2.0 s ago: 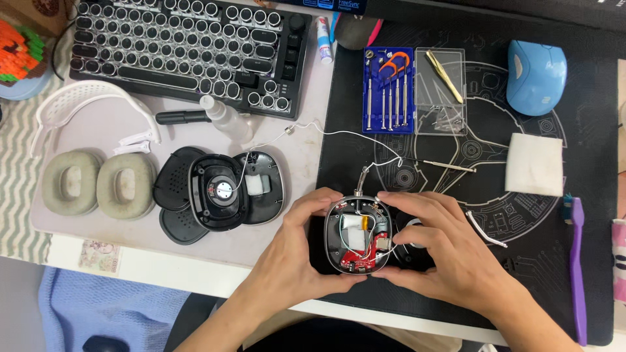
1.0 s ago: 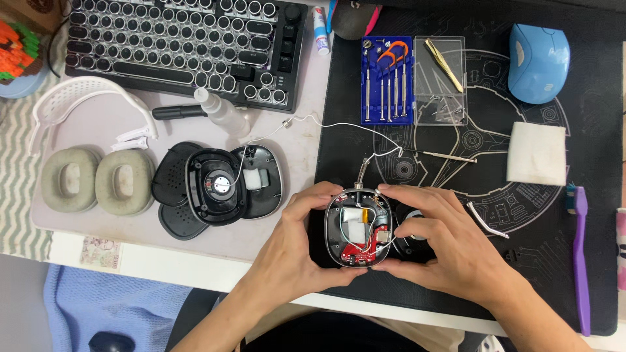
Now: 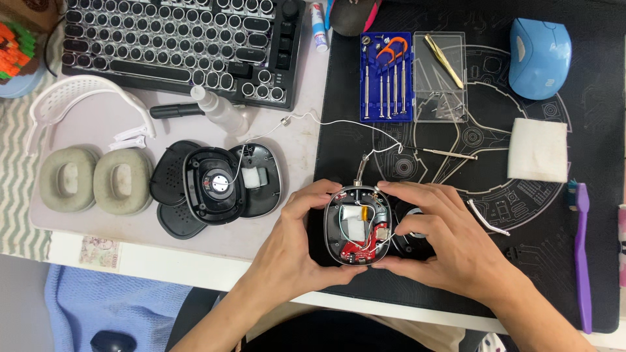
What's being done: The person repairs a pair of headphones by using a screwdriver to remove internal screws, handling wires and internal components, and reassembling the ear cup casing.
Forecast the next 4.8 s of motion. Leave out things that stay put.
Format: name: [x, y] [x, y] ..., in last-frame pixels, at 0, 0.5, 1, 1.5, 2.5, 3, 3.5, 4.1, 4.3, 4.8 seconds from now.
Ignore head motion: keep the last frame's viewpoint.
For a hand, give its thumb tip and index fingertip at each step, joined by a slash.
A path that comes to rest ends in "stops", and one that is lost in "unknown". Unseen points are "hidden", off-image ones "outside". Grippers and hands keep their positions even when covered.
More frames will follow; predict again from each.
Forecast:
ear cup shell with red circuit board: [358, 226] [358, 226] [358, 225] [358, 227] [358, 228] [355, 227] [342, 224] [345, 220] stops
left hand: [363, 268]/[326, 200] [362, 269]/[327, 201] [363, 269]/[326, 201] [363, 268]/[328, 203] [362, 269]/[327, 204] [360, 269]/[325, 206] [352, 278]/[322, 208] [353, 251]/[320, 208] [348, 246]/[321, 209] [358, 260]/[321, 210]
right hand: [374, 265]/[399, 231] [375, 264]/[398, 231] [374, 264]/[397, 230] [375, 265]/[403, 234] [374, 264]/[406, 237] [351, 283]/[353, 224] [339, 275]/[337, 234] [335, 224]/[339, 230] [338, 224]/[340, 235] [339, 218]/[347, 221]

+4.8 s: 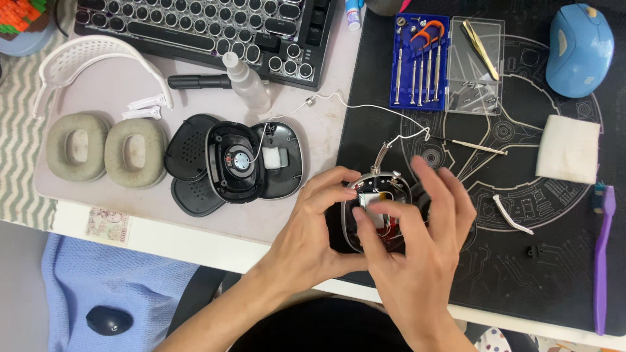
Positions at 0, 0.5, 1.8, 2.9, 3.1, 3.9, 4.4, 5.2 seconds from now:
silver and black speaker cover: [443, 214] [443, 214] [443, 214] [443, 214] [443, 214] [452, 223] [459, 226] [448, 237]
left hand: [382, 249]/[352, 195] [384, 256]/[352, 187] [376, 237]/[350, 191] [385, 256]/[352, 185] [387, 254]/[354, 183] [385, 249]/[359, 180] [383, 248]/[356, 177] [385, 257]/[373, 185]
right hand: [365, 205]/[374, 208] [429, 211]/[438, 216] [362, 203]/[364, 209] [442, 205]/[449, 209] [465, 200]/[476, 205] [452, 266]/[461, 201] [445, 267]/[500, 214] [425, 281]/[503, 212]

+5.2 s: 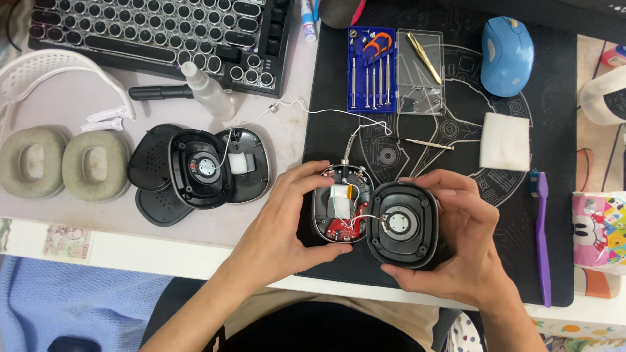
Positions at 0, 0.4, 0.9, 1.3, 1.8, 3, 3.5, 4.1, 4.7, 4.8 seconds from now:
ear cup shell with red circuit board: [342, 203] [342, 203] [338, 206] [329, 208] [310, 215] [318, 208] [328, 207] [329, 207] [319, 210] [317, 210]
silver and black speaker cover: [402, 225] [399, 212] [371, 209] [347, 208] [334, 210] [345, 205] [355, 206] [357, 208] [347, 209] [346, 208]
left hand: [350, 250]/[333, 182] [349, 248]/[336, 193] [346, 251]/[338, 213] [342, 252]/[332, 219] [345, 260]/[320, 165] [345, 252]/[337, 195] [356, 253]/[353, 204] [357, 252]/[344, 177] [347, 249]/[337, 179] [348, 251]/[337, 177]
right hand: [386, 269]/[443, 197] [391, 250]/[419, 193] [371, 245]/[349, 174] [351, 248]/[345, 173] [342, 254]/[316, 167] [376, 242]/[368, 171] [478, 189]/[469, 178] [421, 101]/[424, 100] [380, 182]/[378, 184] [377, 187]/[373, 188]

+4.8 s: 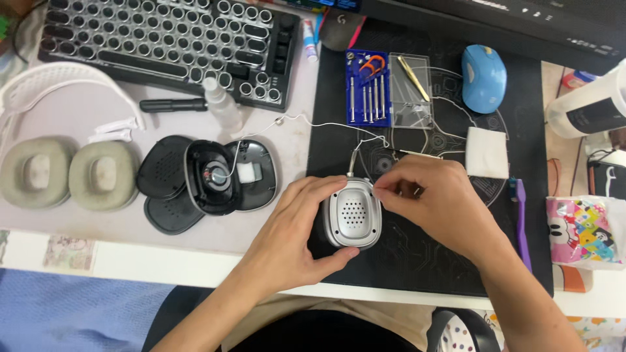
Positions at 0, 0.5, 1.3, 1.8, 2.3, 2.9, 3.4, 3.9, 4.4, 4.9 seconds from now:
right hand: [380, 193]/[376, 194] [376, 196]/[373, 198] [418, 111]/[419, 112] [383, 232]/[383, 229] [375, 232]/[384, 235] [391, 247]/[385, 222] [419, 102]/[416, 101] [421, 108]/[416, 107] [389, 195]/[388, 195] [350, 233]/[346, 236]

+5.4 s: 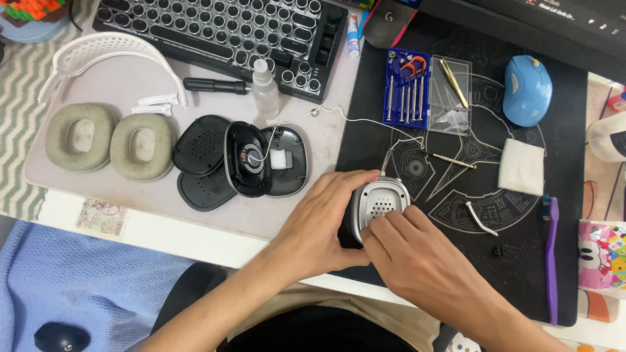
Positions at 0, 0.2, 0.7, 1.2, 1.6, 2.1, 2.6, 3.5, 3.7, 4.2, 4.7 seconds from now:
ear cup shell with red circuit board: [353, 212] [355, 212] [358, 213] [360, 211] [361, 211] [361, 211] [360, 210] [352, 216] [352, 216] [358, 208] [367, 206]
left hand: [368, 252]/[378, 177] [367, 251]/[378, 177] [383, 255]/[379, 177] [384, 254]/[381, 178] [384, 254]/[380, 178] [383, 254]/[381, 178] [383, 254]/[381, 179] [378, 254]/[370, 166] [378, 255]/[370, 167] [382, 253]/[372, 169] [385, 250]/[395, 191]
right hand: [378, 233]/[377, 238] [385, 239]/[378, 245] [462, 134]/[464, 132] [455, 121]/[447, 116] [493, 117]/[482, 111] [450, 113]/[453, 110] [444, 113]/[444, 113] [379, 200]/[380, 203] [382, 212]/[378, 208] [538, 201]/[540, 197] [534, 209]/[527, 206]

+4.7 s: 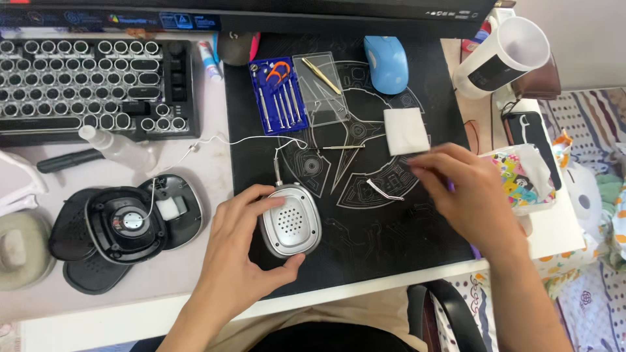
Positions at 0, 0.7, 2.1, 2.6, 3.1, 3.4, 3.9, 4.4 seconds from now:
small silver precision screwdriver: [341, 148] [345, 197] [300, 195] [301, 195] [301, 194] [305, 203] [312, 218] [319, 235]
right hand: [414, 169]/[409, 168] [342, 204]/[339, 199] [296, 202]/[320, 200] [291, 209]/[319, 191] [299, 206]/[318, 193] [285, 206]/[323, 194] [291, 199]/[322, 195] [318, 238]/[335, 237]

